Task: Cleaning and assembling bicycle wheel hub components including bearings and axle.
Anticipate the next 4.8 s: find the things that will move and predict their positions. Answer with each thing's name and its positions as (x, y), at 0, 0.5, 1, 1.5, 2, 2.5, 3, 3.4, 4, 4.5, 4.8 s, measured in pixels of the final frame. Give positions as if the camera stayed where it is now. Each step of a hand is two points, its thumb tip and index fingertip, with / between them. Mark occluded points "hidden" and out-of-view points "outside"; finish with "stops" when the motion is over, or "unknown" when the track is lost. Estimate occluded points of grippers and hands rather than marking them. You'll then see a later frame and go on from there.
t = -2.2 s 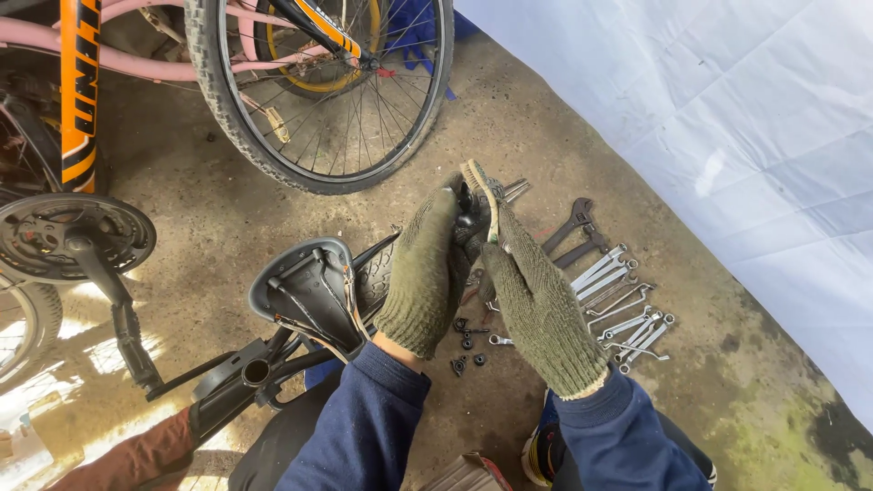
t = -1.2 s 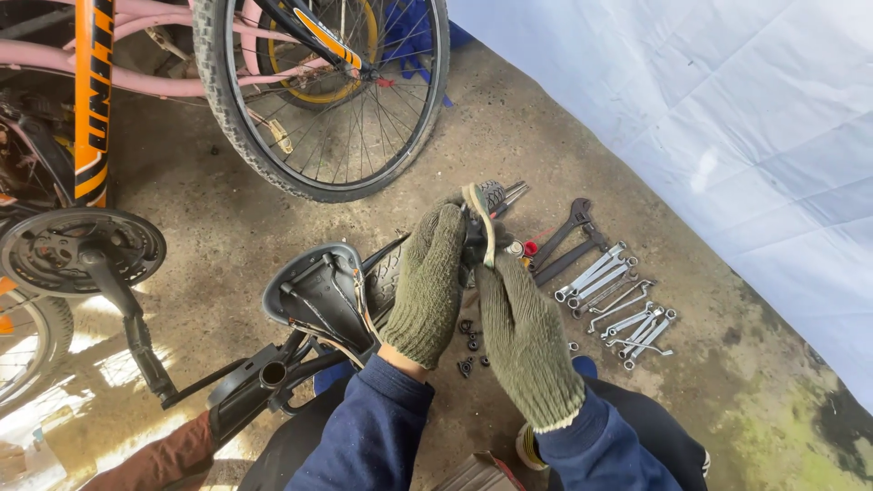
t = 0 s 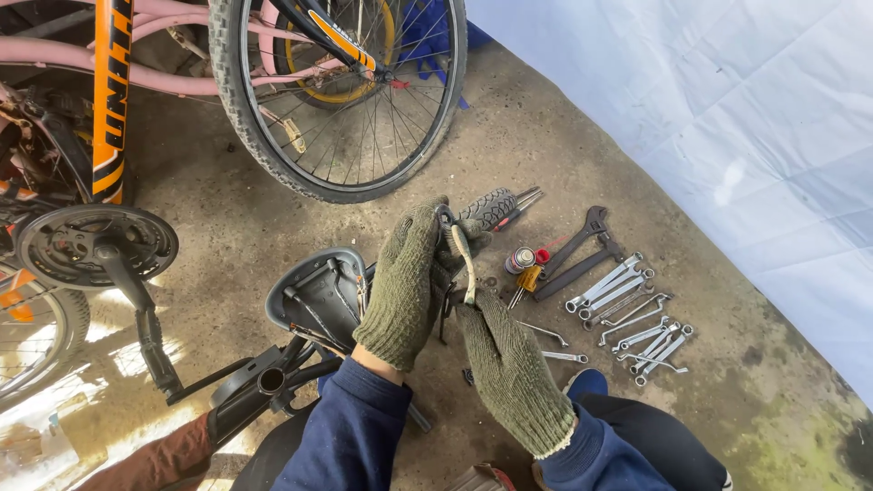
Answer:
worn cream toothbrush: (469, 269) (487, 247) (469, 261) (475, 249) (489, 265) (505, 368) (503, 350) (502, 348) (506, 332) (498, 350) (513, 338)
black metal wheel hub: (447, 240) (468, 242) (448, 236) (457, 242) (474, 265) (488, 351) (490, 348) (488, 348) (497, 348) (482, 346) (502, 349)
left hand: (429, 217)/(453, 201) (449, 224)/(468, 207) (433, 217)/(454, 199) (442, 219)/(460, 201) (459, 248)/(464, 234) (476, 326)/(492, 306) (477, 330)/(493, 308) (473, 321)/(490, 307) (486, 327)/(500, 311) (469, 319)/(485, 302) (491, 335)/(505, 319)
right hand: (468, 328)/(461, 304) (475, 306)/(470, 287) (464, 319)/(459, 296) (466, 305)/(454, 279) (480, 326)/(464, 296) (498, 425)/(480, 402) (498, 414)/(482, 386) (495, 417)/(482, 380) (493, 398)/(483, 371) (491, 418)/(477, 389) (500, 402)/(488, 375)

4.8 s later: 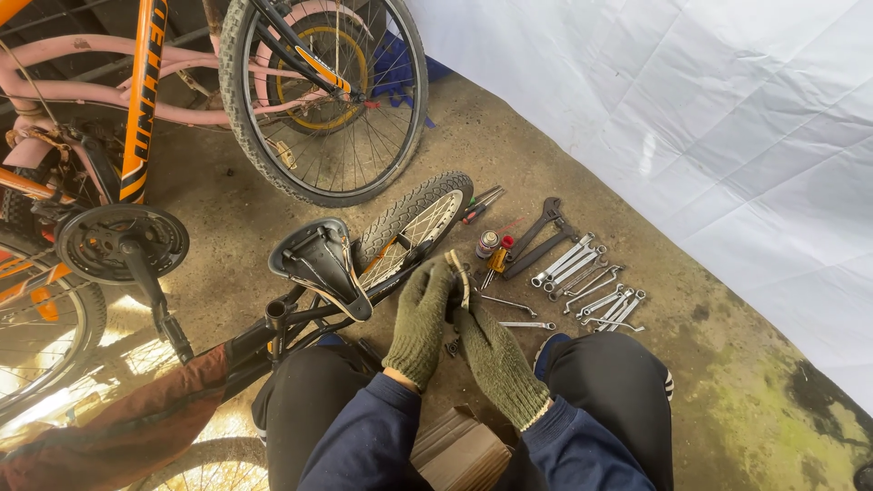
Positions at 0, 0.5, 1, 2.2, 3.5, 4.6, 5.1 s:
worn cream toothbrush: (465, 284) (452, 299) (456, 294) (461, 291) (470, 289) (466, 294) (462, 297)
black metal wheel hub: (453, 284) (433, 287) (441, 289) (449, 290) (449, 276) (451, 287) (445, 284)
left hand: (441, 270)/(455, 264) (419, 262)/(437, 260) (429, 267)/(445, 264) (437, 270)/(447, 262) (440, 265)/(446, 246) (440, 269)/(452, 258) (433, 269)/(443, 257)
right hand: (459, 335)/(449, 316) (453, 349)/(440, 339) (454, 341)/(445, 337) (455, 344)/(448, 329) (465, 331)/(455, 323) (470, 343)/(454, 331) (472, 346)/(453, 335)

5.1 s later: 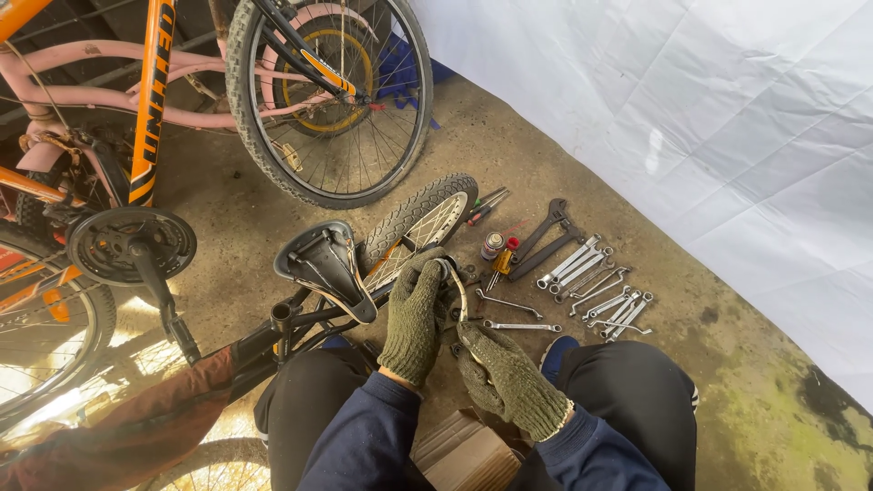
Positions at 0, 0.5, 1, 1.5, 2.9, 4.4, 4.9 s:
black metal wheel hub: (446, 284) (452, 286) (454, 283) (466, 283) (432, 271) (461, 279) (445, 271)
left hand: (434, 268)/(443, 257) (441, 269)/(451, 259) (449, 274)/(458, 262) (466, 282)/(452, 252) (416, 266)/(432, 256) (460, 274)/(473, 269) (449, 271)/(463, 264)
right hand: (472, 345)/(454, 335) (474, 330)/(481, 357) (468, 375)/(448, 343) (472, 347)/(460, 330) (461, 348)/(456, 333) (470, 357)/(458, 327) (459, 377)/(453, 331)

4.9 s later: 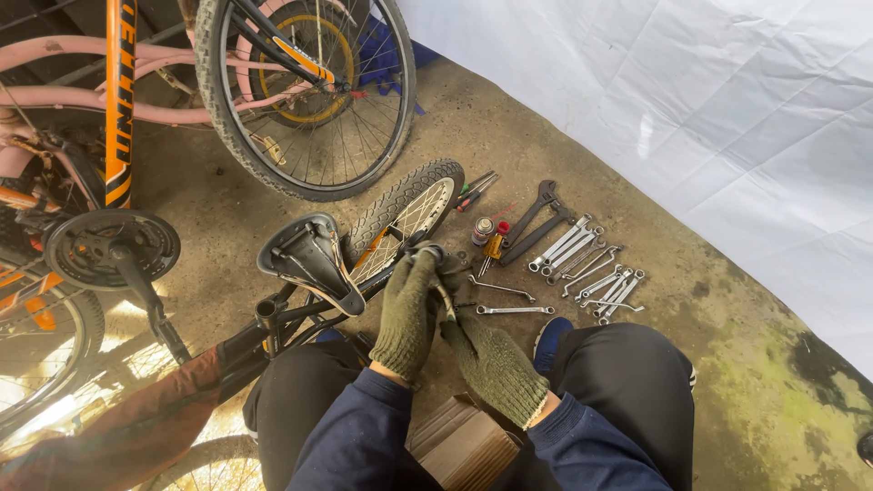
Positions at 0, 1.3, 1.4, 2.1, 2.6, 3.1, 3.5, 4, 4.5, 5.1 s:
black metal wheel hub: (430, 261) (425, 259) (419, 259) (424, 272) (422, 273) (448, 268) (449, 269) (426, 269) (411, 278) (397, 279)
left hand: (434, 260)/(449, 252) (408, 256)/(429, 250) (397, 256)/(418, 243) (413, 244)/(422, 234) (407, 261)/(423, 245) (436, 266)/(432, 251) (438, 269)/(433, 249) (429, 264)/(417, 243) (428, 266)/(419, 262) (415, 266)/(407, 254)
right hand: (451, 367)/(442, 321) (463, 353)/(446, 323) (467, 342)/(449, 319) (461, 322)/(456, 305) (448, 363)/(438, 332) (459, 343)/(448, 318) (464, 345)/(449, 316) (459, 353)/(443, 323) (456, 360)/(443, 326) (446, 377)/(440, 331)

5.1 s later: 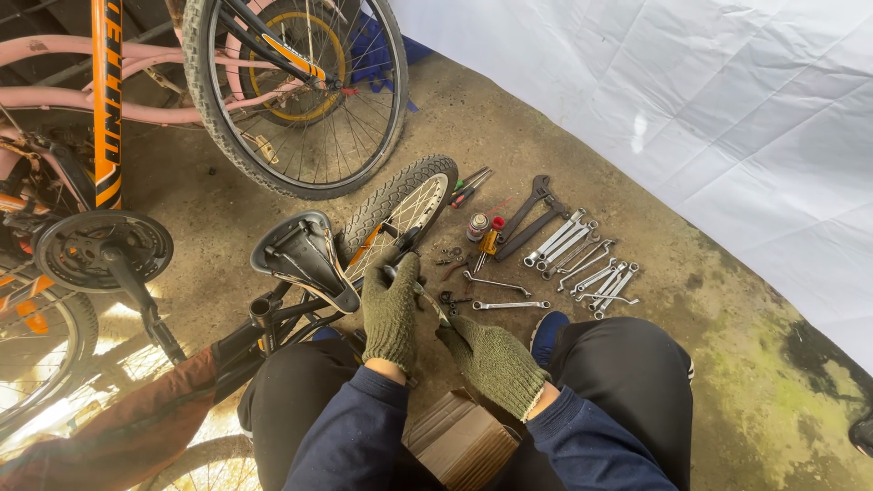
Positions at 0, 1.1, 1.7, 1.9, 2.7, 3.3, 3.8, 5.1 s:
worn cream toothbrush: (435, 306) (460, 282) (461, 283) (454, 287) stops
black metal wheel hub: (396, 276) (453, 259) (449, 259) (434, 260) (440, 263) (442, 262) (436, 260) (424, 256)
left hand: (414, 262)/(406, 251) (448, 274)/(438, 242) (450, 267)/(441, 243) (433, 260)/(428, 245) (438, 258)/(432, 240) (439, 267)/(438, 251) (431, 263)/(430, 250) (419, 257)/(419, 243)
right hand: (445, 373)/(440, 328) (474, 333)/(456, 310) (478, 335)/(460, 313) (472, 330)/(458, 315) (460, 329)/(460, 319) (462, 311)/(462, 307) (459, 328)/(455, 308) (463, 333)/(456, 310)

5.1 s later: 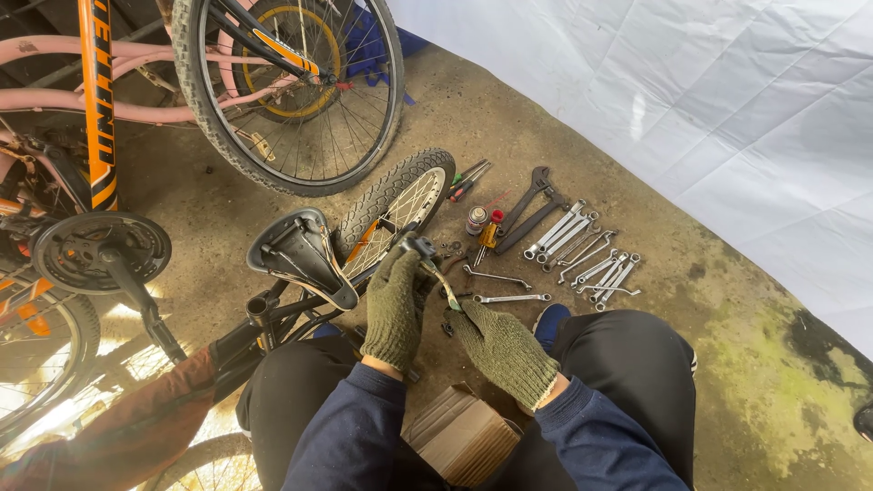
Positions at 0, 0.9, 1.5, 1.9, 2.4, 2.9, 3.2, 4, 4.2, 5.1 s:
worn cream toothbrush: (446, 288) (446, 292) (440, 300) (442, 302) (440, 304) (440, 307) (449, 304) (443, 295) (437, 300) (435, 300)
black metal wheel hub: (419, 255) (422, 260) (416, 264) (424, 278) (415, 279) (407, 281) (430, 275) (433, 271) (422, 279) (420, 276)
left hand: (413, 256)/(413, 242) (414, 264)/(419, 243) (408, 261)/(406, 245) (429, 270)/(416, 249) (426, 267)/(409, 246) (422, 264)/(407, 244) (442, 273)/(434, 251) (421, 273)/(423, 250) (406, 263)/(410, 245) (397, 261)/(415, 242)
right hand: (460, 331)/(452, 309) (462, 337)/(454, 316) (452, 336)/(450, 331) (455, 346)/(452, 335) (449, 342)/(451, 335) (456, 354)/(447, 336) (456, 335)/(457, 324) (464, 336)/(454, 304) (458, 339)/(448, 308) (452, 356)/(437, 321)

